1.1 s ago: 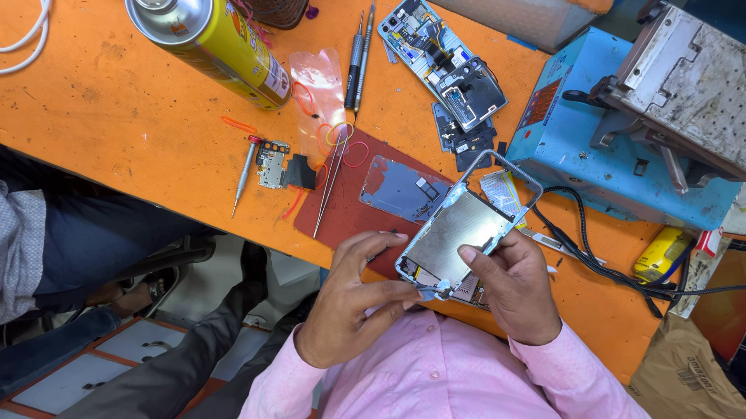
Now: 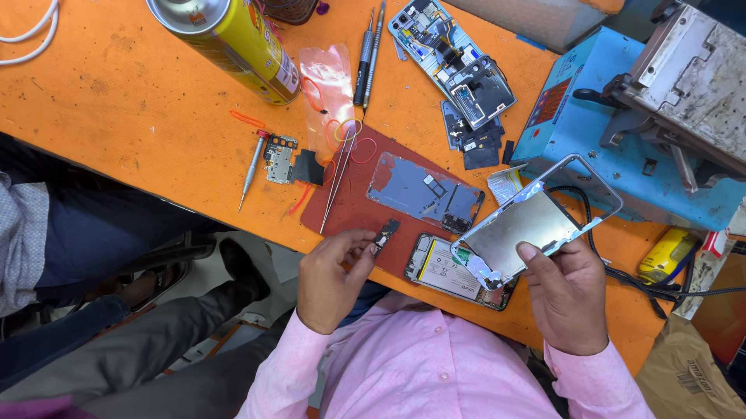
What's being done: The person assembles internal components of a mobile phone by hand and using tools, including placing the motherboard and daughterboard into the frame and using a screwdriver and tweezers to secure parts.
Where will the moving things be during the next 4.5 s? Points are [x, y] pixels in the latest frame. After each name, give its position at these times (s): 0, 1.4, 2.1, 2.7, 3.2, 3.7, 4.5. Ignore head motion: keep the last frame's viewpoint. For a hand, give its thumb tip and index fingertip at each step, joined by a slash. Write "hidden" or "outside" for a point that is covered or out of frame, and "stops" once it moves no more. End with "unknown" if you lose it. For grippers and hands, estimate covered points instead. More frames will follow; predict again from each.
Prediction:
light blue phone midframe with silver plate: [530, 225] [358, 169] [374, 152] stops
white tissue piece: hidden [514, 250] [554, 260] [553, 264] [553, 256] [542, 237] hidden
left hand: [371, 251]/[367, 236] [363, 215]/[324, 169] [423, 256]/[420, 217] [458, 283]/[473, 260] [433, 284]/[450, 256] [430, 280]/[449, 251] [432, 288]/[445, 258]
right hand: [528, 251]/[530, 233] [492, 287]/[511, 256] [526, 294]/[550, 256] [548, 274]/[553, 260] [545, 271]/[549, 260] [527, 267]/[532, 255] [453, 124]/[492, 52]

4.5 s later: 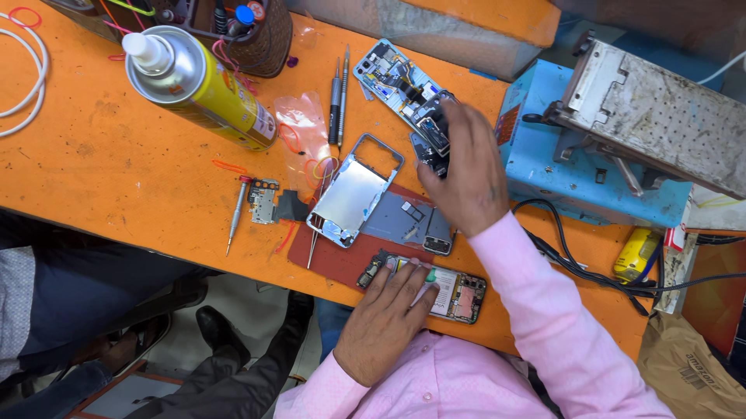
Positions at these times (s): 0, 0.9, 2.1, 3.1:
black phone inner cover plate: [436, 123] [430, 129] [436, 206] [452, 162]
left hand: [421, 316]/[431, 285] [402, 321]/[410, 281] [438, 238]/[428, 183] [460, 193]/[442, 140]
right hand: [422, 161]/[445, 99] [422, 155]/[447, 77] [475, 266]/[532, 204] [484, 243]/[522, 187]

